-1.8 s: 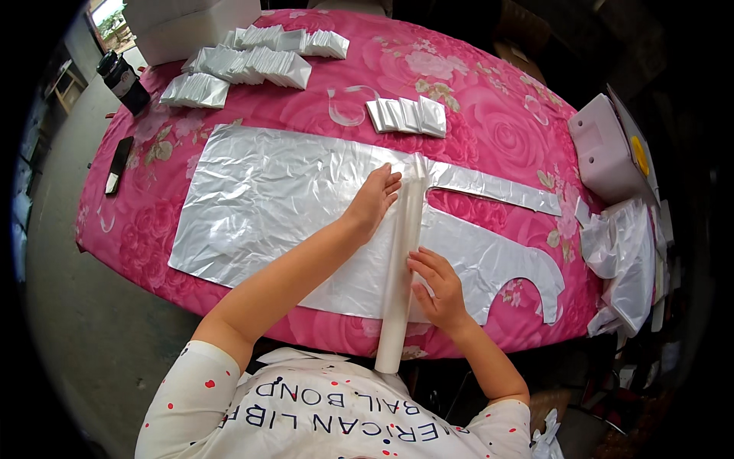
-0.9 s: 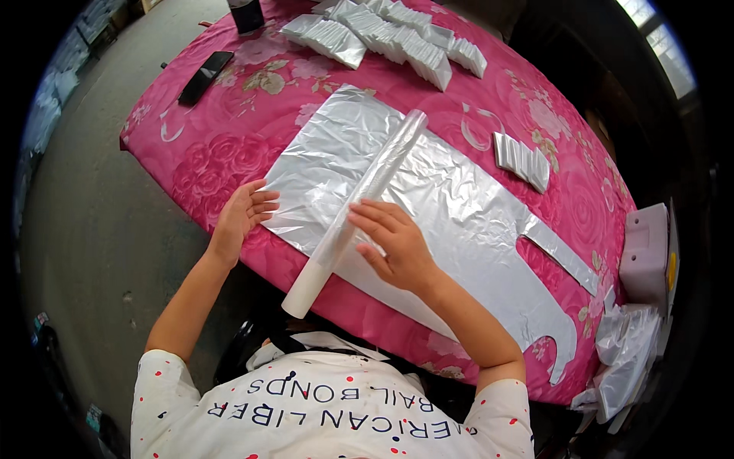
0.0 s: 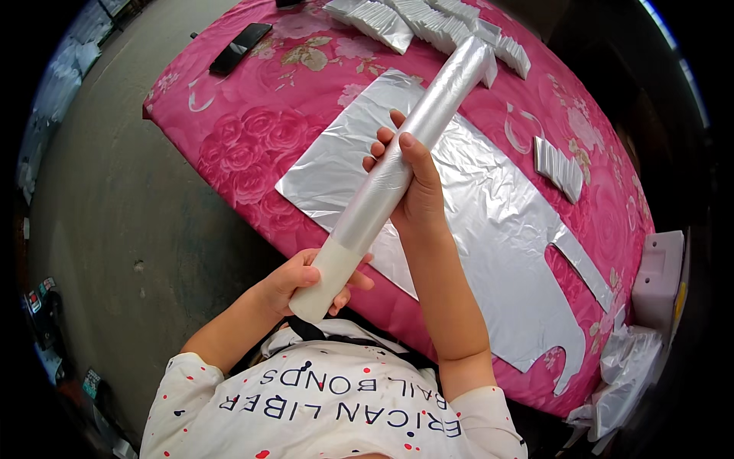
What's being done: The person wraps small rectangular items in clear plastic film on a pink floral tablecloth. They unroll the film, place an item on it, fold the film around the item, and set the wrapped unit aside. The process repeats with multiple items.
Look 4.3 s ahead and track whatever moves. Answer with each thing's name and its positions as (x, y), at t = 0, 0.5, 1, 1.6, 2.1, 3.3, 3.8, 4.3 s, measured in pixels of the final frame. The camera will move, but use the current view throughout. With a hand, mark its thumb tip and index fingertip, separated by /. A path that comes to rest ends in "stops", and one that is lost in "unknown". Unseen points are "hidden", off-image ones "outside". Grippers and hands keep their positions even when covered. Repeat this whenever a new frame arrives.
white plastic tube: (392, 174) (416, 241) (382, 288) (358, 303) (451, 305) (557, 246) (480, 252) (506, 209)
thin white plastic apron: (411, 143) (450, 211) (424, 268) (480, 258) (473, 240) (466, 260) (458, 268) (458, 272)
left hand: (320, 272)/(363, 256) (374, 276)/(377, 276) (348, 328)/(346, 318) (315, 334)/(321, 321) (378, 295)/(396, 270) (417, 353)/(453, 313) (404, 352)/(444, 323) (407, 323)/(431, 319)
right hand: (403, 134)/(398, 119) (451, 198)/(451, 186) (494, 226)/(489, 231) (548, 238)/(545, 241) (537, 219)/(534, 222) (547, 271)/(560, 257) (486, 268)/(494, 245) (474, 277)/(471, 255)

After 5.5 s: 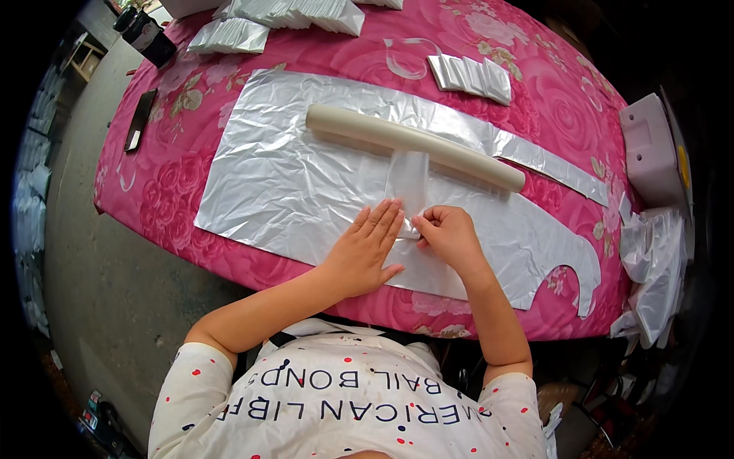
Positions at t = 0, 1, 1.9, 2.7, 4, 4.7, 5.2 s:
thin white plastic apron: (406, 197) (404, 241) (397, 259) (407, 258) (406, 271) (414, 227) (418, 234)
left hand: (399, 266)/(400, 214) (378, 262)/(402, 239) (377, 263)/(395, 249) (386, 286)/(397, 278) (381, 272)/(403, 258) (393, 236)/(384, 190) (426, 268)/(414, 203)
right hand: (415, 220)/(418, 225) (424, 242)/(409, 226) (419, 266)/(416, 259) (413, 289)/(410, 282) (425, 277)/(417, 265) (426, 233)/(428, 248) (424, 233)/(426, 245)

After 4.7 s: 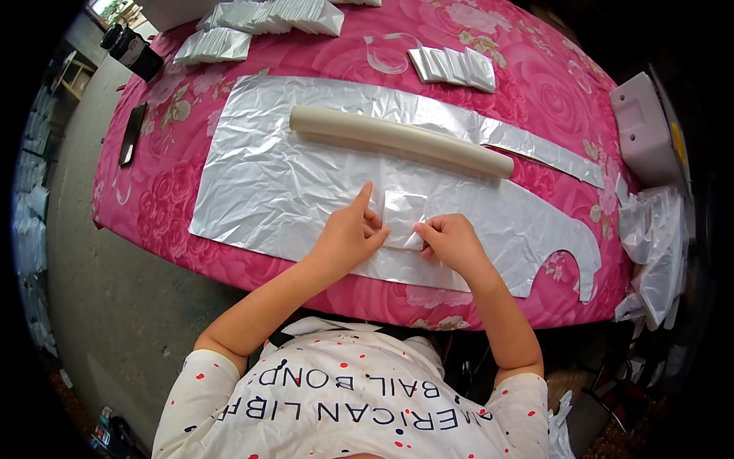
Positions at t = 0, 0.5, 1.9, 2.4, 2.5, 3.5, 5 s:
thin white plastic apron: (404, 220) (409, 227) hidden (491, 79) (494, 81) hidden hidden
small stack of folded white aprons: (452, 68) (452, 68) (452, 68) (452, 68) (452, 68) (427, 118) (342, 17)
left hand: (382, 231)/(371, 186) (419, 261)/(402, 197) (298, 315)/(301, 314) (391, 84)/(378, 66) (396, 79)/(382, 66) (427, 139)/(416, 102) (340, 24)/(325, 6)
right hand: (417, 226)/(420, 241) (414, 226)/(418, 238) (282, 314)/(270, 279) (498, 82)/(498, 80) (498, 82)/(499, 82) (422, 144)/(451, 90) (392, 224)/(412, 170)

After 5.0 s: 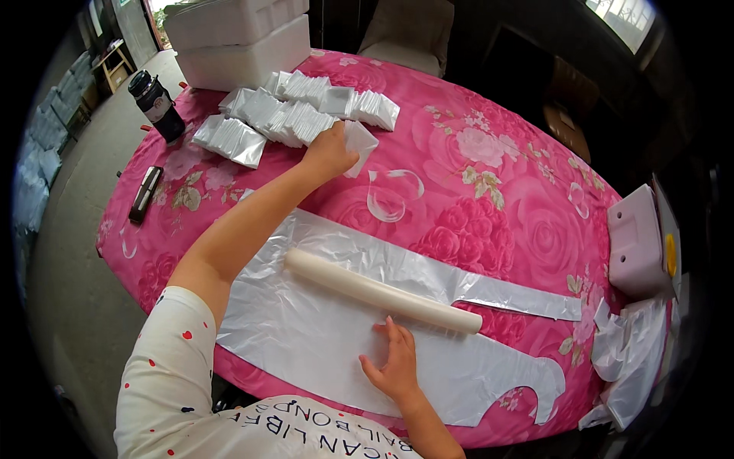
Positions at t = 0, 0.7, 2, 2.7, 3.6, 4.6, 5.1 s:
white plastic tube: (382, 295) (382, 295) (382, 295) (403, 298) (420, 97) (430, 100) (333, 185)
left hand: (352, 151)/(342, 126) (348, 150)/(323, 129) (285, 226)/(280, 196) (349, 387)/(348, 346) (217, 355)/(202, 323) (218, 347)/(205, 317) unknown
right hand: (364, 357)/(389, 318) (359, 203)/(387, 161) (389, 259)/(404, 221) (436, 328)/(449, 302) (440, 116)/(445, 99) (461, 131)/(463, 110) (372, 214)/(369, 187)

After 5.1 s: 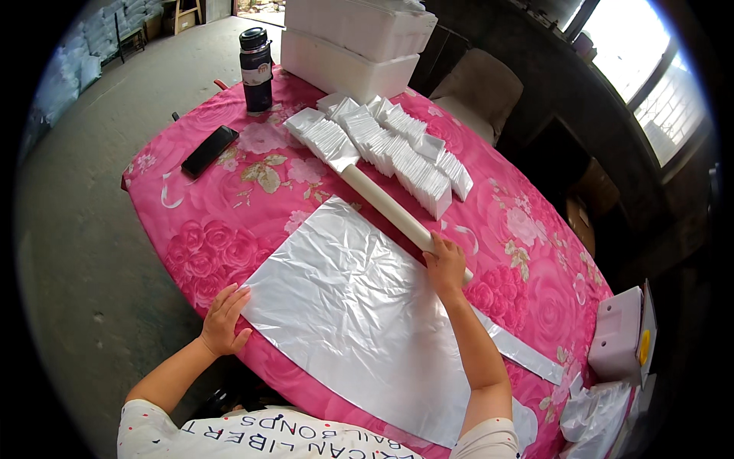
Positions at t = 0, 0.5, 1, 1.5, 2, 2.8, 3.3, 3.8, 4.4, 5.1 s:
white plastic tube: (405, 220) (417, 212) (421, 208) (422, 217) (456, 348) (469, 256) (446, 229) (429, 217) (432, 222) (455, 260)
right hand: (428, 256)/(435, 232) (437, 245)/(444, 224) (442, 239)/(448, 218) (447, 252)/(453, 228) (447, 388)/(466, 369) (460, 264)/(486, 252) (435, 234)/(464, 222) (420, 220)/(449, 209) (421, 223)/(456, 214) (445, 273)/(473, 253)

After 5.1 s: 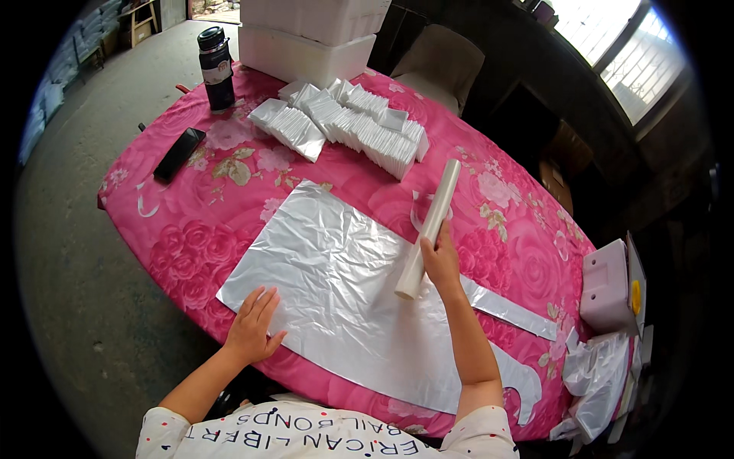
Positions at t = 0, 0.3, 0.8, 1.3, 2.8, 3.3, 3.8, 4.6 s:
white plastic tube: (430, 227) (436, 319) (424, 343) (441, 356) stops
thin white plastic apron: (367, 304) (367, 304) (367, 304) (393, 313) (407, 329) (413, 332) (410, 331) (392, 323)
left hand: (282, 333)/(276, 298) (309, 353)/(309, 318) (411, 393)/(433, 361) (431, 417)/(446, 391) (412, 379)/(412, 374) (429, 374)/(421, 373) (414, 360)/(409, 363) (363, 324)/(375, 309)
right hand: (421, 240)/(447, 218) (426, 342)/(454, 313) (434, 370)/(453, 346) (526, 391)/(534, 384) (406, 404)/(419, 388) (456, 385)/(456, 384) (511, 415)/(513, 413) (401, 416)/(407, 417)

